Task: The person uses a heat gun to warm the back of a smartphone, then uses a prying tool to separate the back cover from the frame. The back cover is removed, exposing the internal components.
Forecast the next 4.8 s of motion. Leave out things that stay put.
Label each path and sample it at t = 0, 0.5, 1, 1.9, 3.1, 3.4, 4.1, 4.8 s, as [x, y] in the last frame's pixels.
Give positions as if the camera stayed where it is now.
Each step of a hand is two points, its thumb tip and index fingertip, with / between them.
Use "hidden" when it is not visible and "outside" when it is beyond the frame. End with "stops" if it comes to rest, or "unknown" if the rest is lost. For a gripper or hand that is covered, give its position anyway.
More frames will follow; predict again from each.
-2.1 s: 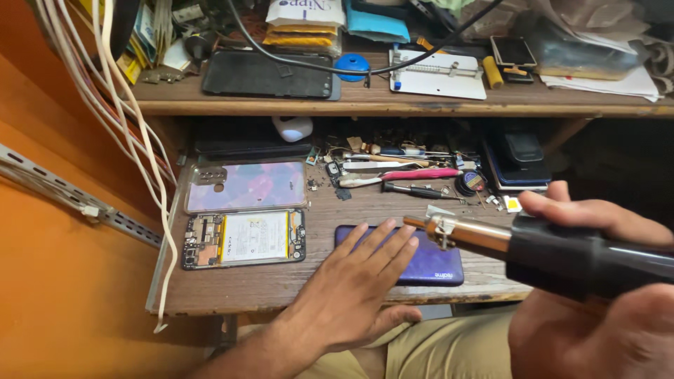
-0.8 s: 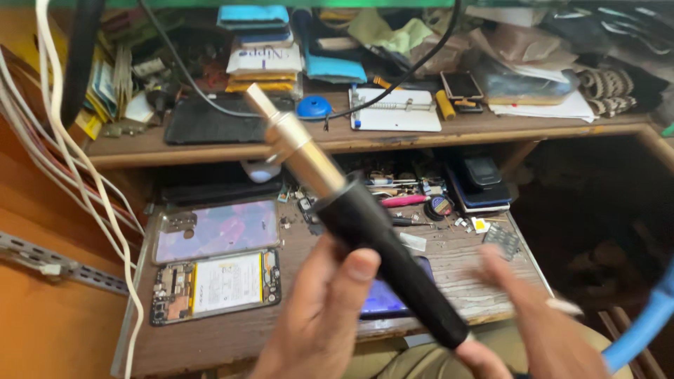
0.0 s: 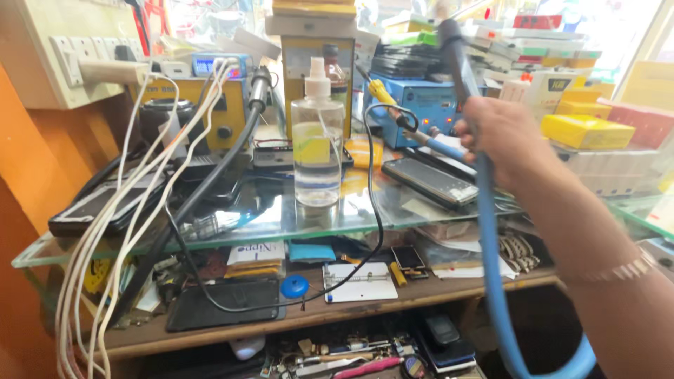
heat gun with black handle and blue hose: [459, 65] [385, 82] [392, 103] hidden hidden hidden hidden hidden
right hand: [468, 103]/[460, 118] [390, 92]/[386, 109] [390, 103]/[389, 123] outside outside outside outside outside

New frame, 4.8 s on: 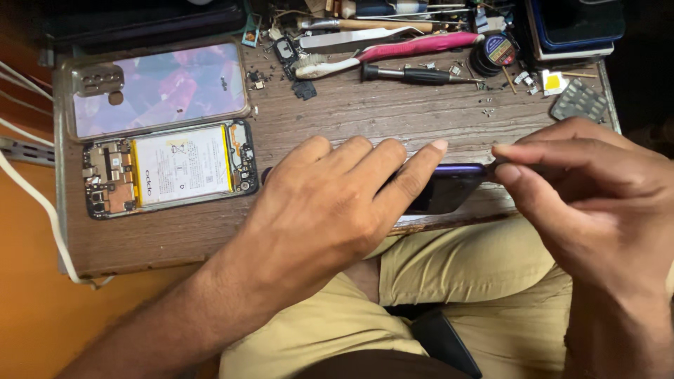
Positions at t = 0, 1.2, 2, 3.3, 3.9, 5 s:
thin metal prying blade: [508, 168] [505, 186] [501, 184] [506, 178] [506, 177] [525, 159]
left hand: [387, 192]/[432, 139] [381, 193]/[431, 143] [389, 200]/[424, 155] [389, 200]/[435, 150] [394, 199]/[438, 149] [399, 199]/[448, 144]
right hand: [506, 167]/[510, 147] [498, 184]/[518, 177] [500, 186]/[518, 178] [508, 182]/[526, 161] [498, 184]/[512, 166] [510, 177]/[493, 161]

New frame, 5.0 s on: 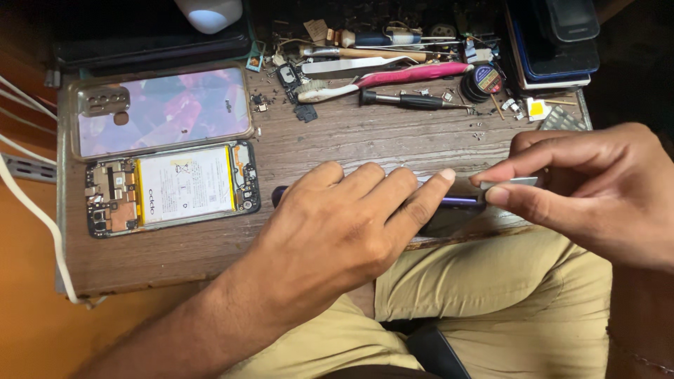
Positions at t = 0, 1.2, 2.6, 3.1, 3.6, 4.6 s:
right hand: [497, 199]/[481, 183] [503, 200]/[497, 176] [507, 202]/[499, 193] [503, 198]/[490, 188] [501, 213]/[495, 199] [503, 202]/[492, 195]

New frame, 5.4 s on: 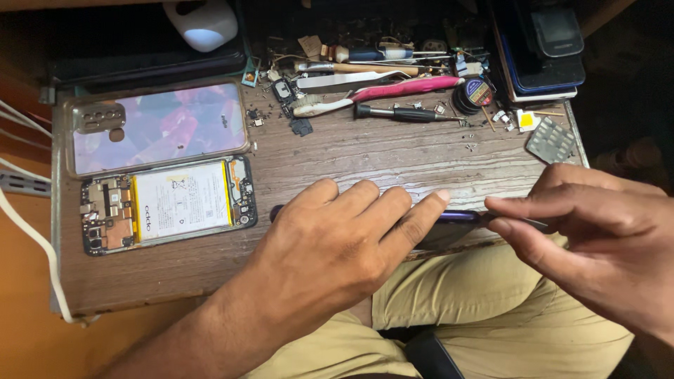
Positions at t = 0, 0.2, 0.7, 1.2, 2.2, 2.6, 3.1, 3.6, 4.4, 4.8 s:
purple smartphone: [392, 226] [392, 227] [389, 227] [390, 226] [386, 224] [389, 226] [378, 224] [373, 225] stops
thin metal prying blade: [512, 219] [509, 219] [491, 220] [489, 216] [480, 216] [476, 216] [465, 208] [459, 219] [456, 234] [450, 236]
left hand: [391, 240]/[434, 193] [391, 240]/[433, 190] [390, 232]/[431, 189] [397, 239]/[429, 195] [389, 235]/[433, 186] [388, 240]/[430, 186] [404, 247]/[453, 195] [403, 244]/[444, 198] [389, 253]/[437, 211] [391, 252]/[434, 216]
right hand: [501, 226]/[495, 205] [503, 230]/[494, 207] [501, 251]/[495, 213] [511, 254]/[488, 220] [491, 233]/[487, 224] [478, 231]/[494, 229] [474, 231]/[479, 212] [467, 234]/[471, 212] [463, 243]/[469, 233] [456, 251]/[465, 238]

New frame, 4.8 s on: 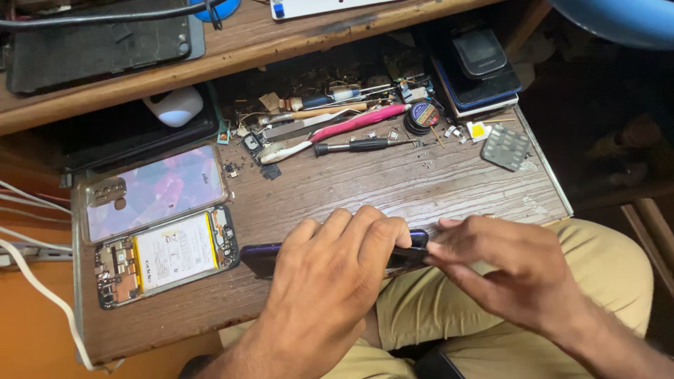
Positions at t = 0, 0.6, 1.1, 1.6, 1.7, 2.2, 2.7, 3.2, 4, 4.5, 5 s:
purple smartphone: [342, 255] [339, 255] [344, 212] [335, 210] [327, 204] [293, 215] [281, 203] [279, 210] [281, 220] [284, 234] [284, 236]
thin metal prying blade: [428, 251] [429, 254] [426, 204] [396, 196] [390, 195] [361, 188] [330, 180] hidden hidden [369, 211] [353, 223]
left hand: [365, 275]/[397, 236] [363, 271]/[393, 238] [362, 227]/[300, 203] [368, 219]/[299, 200] [365, 216]/[284, 189] [349, 208]/[257, 180] [328, 199]/[246, 184] [326, 201]/[247, 195] [322, 205]/[247, 182] [322, 226]/[256, 193] [320, 233]/[257, 199]
right hand: [437, 264]/[441, 250] [434, 266]/[437, 251] [435, 211]/[423, 175] [418, 200]/[379, 173] [413, 192]/[377, 168] [353, 206]/[306, 188] [351, 179]/[318, 150] [349, 191]/[306, 177] [339, 205]/[308, 175] [370, 217]/[383, 196] [345, 237]/[349, 222]

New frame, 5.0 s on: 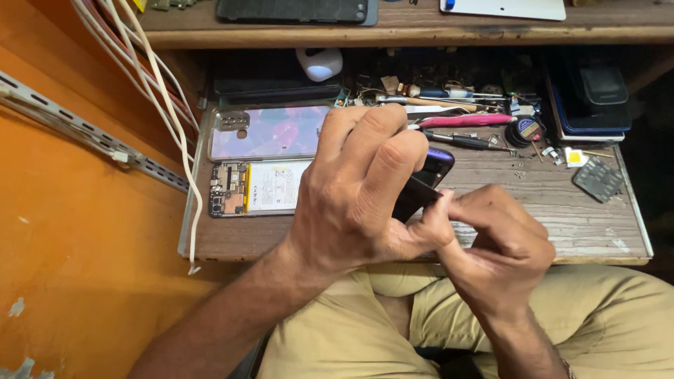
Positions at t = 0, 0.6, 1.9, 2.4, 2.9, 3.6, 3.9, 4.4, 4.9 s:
purple smartphone: [419, 184] [403, 194] [397, 204] [398, 207] [398, 212] [399, 212] [404, 208] [464, 198] [503, 197]
thin metal prying blade: [449, 203] [422, 224] [399, 234] [415, 239] [394, 236] [395, 236] [465, 203] [499, 169] [571, 207]
left hand: [445, 192]/[416, 144] [433, 206]/[403, 163] [426, 216]/[390, 169] [425, 221]/[393, 169] [431, 226]/[391, 175] [433, 228]/[394, 176] [428, 230]/[410, 176] [477, 232]/[490, 176] [501, 237]/[504, 124]
right hand: [434, 215]/[446, 201] [423, 229]/[434, 212] [406, 249]/[409, 229] [411, 249]/[417, 232] [404, 253]/[412, 242] [405, 254]/[413, 247] [462, 222]/[466, 204] [483, 211]/[484, 173] [541, 225]/[562, 205]

